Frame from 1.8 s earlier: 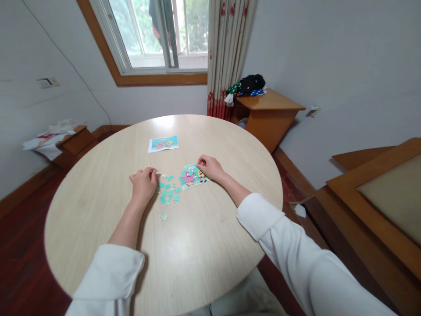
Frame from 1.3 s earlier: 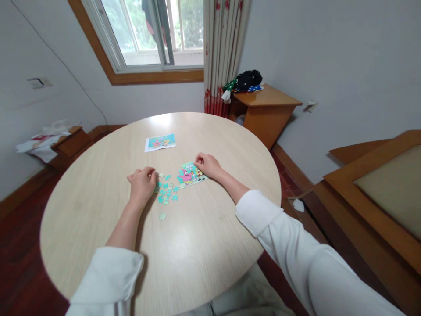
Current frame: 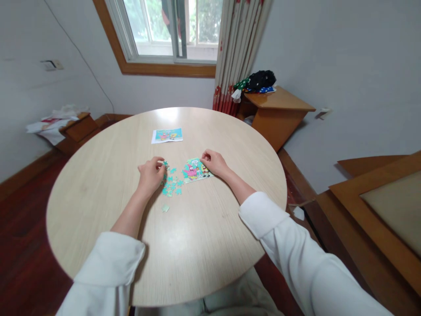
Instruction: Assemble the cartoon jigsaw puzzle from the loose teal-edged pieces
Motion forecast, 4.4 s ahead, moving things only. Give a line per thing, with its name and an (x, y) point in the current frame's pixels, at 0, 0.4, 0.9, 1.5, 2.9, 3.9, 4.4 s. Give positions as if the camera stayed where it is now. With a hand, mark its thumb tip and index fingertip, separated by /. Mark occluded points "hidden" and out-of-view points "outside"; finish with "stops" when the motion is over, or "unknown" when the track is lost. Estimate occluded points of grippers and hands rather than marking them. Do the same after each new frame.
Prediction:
teal jigsaw piece: (165, 163) (167, 165) (169, 165) (179, 168) (211, 161) (213, 164) (215, 165)
left hand: (163, 166)/(165, 162) (164, 167)/(168, 163) (165, 167)/(169, 164) (176, 169)/(176, 169) (198, 190)/(201, 185) stops
right hand: (201, 160)/(202, 161) (202, 161)/(202, 161) (202, 160)/(203, 161) (187, 164)/(182, 165) (208, 160)/(210, 160) (214, 166)/(213, 166) (214, 167)/(215, 167)

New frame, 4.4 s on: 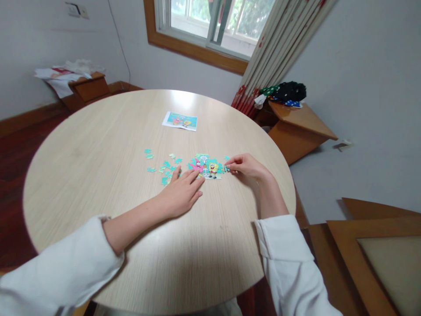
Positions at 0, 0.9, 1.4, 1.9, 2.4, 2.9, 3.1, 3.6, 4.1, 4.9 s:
teal jigsaw piece: (226, 168) (215, 156) (194, 164) (192, 167) (191, 167) (190, 170) (189, 170) (187, 172) (183, 177) (190, 165)
left hand: (201, 191)/(204, 183) (198, 183)/(204, 181) (180, 169)/(182, 170) (189, 171)/(191, 166) (188, 171)/(188, 170) (186, 172)/(187, 171) (186, 170)/(186, 169) (175, 164)/(178, 169) (174, 163)/(178, 168) (193, 162)/(189, 163)
right hand: (225, 169)/(226, 169) (214, 155)/(212, 153) (195, 165)/(197, 164) (192, 167)/(193, 167) (194, 168)/(192, 166) (195, 170)/(191, 168) (199, 169)/(190, 170) (193, 172)/(186, 174) (184, 178)/(184, 179) (191, 166)/(187, 165)

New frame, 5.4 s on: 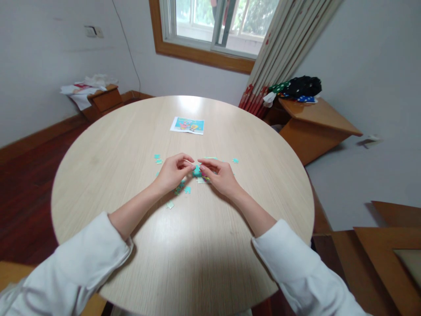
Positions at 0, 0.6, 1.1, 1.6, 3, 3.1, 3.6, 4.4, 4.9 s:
teal jigsaw piece: (197, 169) (217, 158) (229, 159) (228, 161) stops
left hand: (198, 167)/(193, 164) (192, 170)/(196, 171) (192, 176)/(198, 178) stops
right hand: (199, 168)/(194, 163) (216, 156)/(215, 155) (229, 158)/(229, 157) (228, 159)/(227, 160) stops

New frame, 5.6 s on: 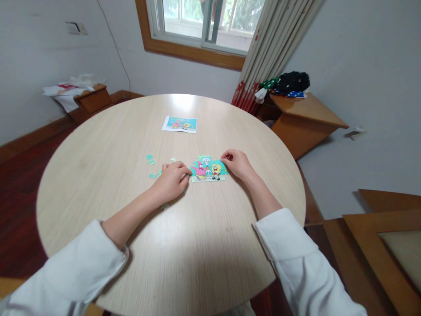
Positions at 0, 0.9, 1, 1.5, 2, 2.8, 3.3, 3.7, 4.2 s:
teal and pale green jigsaw piece: hidden hidden hidden hidden hidden (162, 175) (166, 170) (175, 157) (192, 164)
left hand: (187, 176)/(192, 177) (160, 155)/(163, 155) (157, 155)/(161, 155) (163, 158)/(165, 158) (169, 168)/(168, 169) (161, 179)/(162, 175) (165, 176)/(161, 175) (178, 155)/(173, 157) (197, 166)/(190, 166)
right hand: (222, 160)/(221, 161) (223, 157)/(224, 158) (223, 158)/(224, 158) (222, 158)/(223, 159) (221, 159)/(222, 159) (222, 159)/(222, 160) (221, 159)/(221, 160) (211, 158)/(209, 160) (193, 166)/(189, 168)

